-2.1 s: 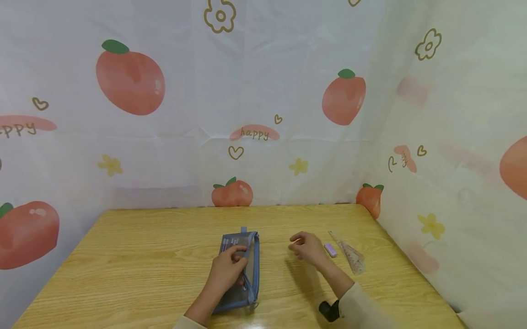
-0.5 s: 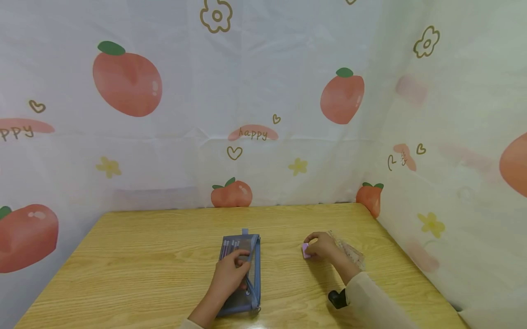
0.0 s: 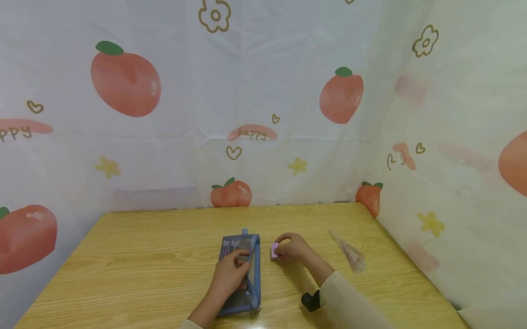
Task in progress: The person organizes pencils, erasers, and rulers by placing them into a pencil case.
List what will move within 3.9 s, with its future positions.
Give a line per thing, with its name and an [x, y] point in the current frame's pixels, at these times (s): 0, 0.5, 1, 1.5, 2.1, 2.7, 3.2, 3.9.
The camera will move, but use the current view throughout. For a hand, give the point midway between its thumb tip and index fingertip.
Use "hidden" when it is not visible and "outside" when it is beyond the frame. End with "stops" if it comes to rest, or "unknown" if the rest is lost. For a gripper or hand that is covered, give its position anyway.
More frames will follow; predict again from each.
purple eraser: [274, 251] [257, 252] [252, 254] stops
clear straight ruler: [343, 249] [343, 249] [343, 249] [335, 238] [342, 246] [335, 247] [307, 257] [275, 270]
right hand: [273, 250] [253, 252] [268, 246] [337, 241] [343, 248] [334, 242] [307, 246] [277, 257]

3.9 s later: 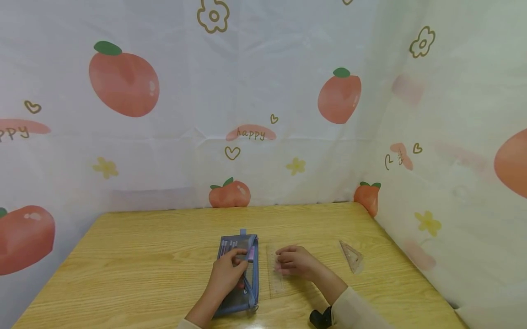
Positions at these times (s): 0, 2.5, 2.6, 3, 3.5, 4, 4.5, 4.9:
clear triangular set square: [352, 255] hidden [348, 255] [348, 257] [348, 256] [336, 256] [311, 257] [286, 257]

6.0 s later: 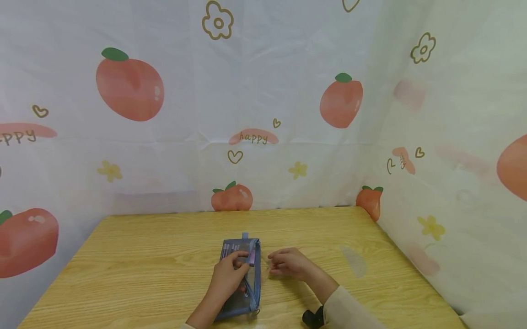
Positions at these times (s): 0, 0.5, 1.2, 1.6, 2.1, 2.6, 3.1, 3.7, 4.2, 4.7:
translucent protractor: [355, 261] [355, 261] [355, 261] [355, 261] [352, 259] [351, 259] [353, 260] [345, 259] [333, 260] [316, 261]
right hand: [268, 262] [258, 261] [256, 263] [294, 248] [352, 257] [353, 263] [354, 263] [350, 254] [336, 255] [319, 255]

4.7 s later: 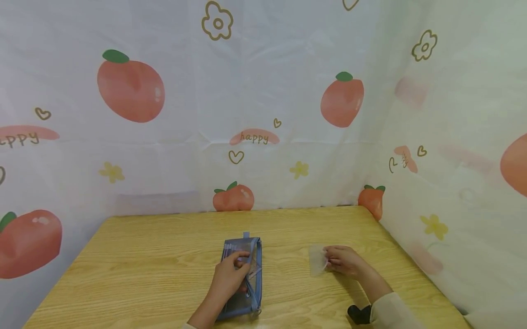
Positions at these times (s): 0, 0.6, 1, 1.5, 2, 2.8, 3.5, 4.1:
translucent protractor: [318, 260] [293, 260] [279, 262] [269, 265] [261, 267] [255, 268] hidden hidden
right hand: [321, 255] [298, 255] [286, 258] [276, 261] [267, 264] [257, 267] [263, 259] unknown

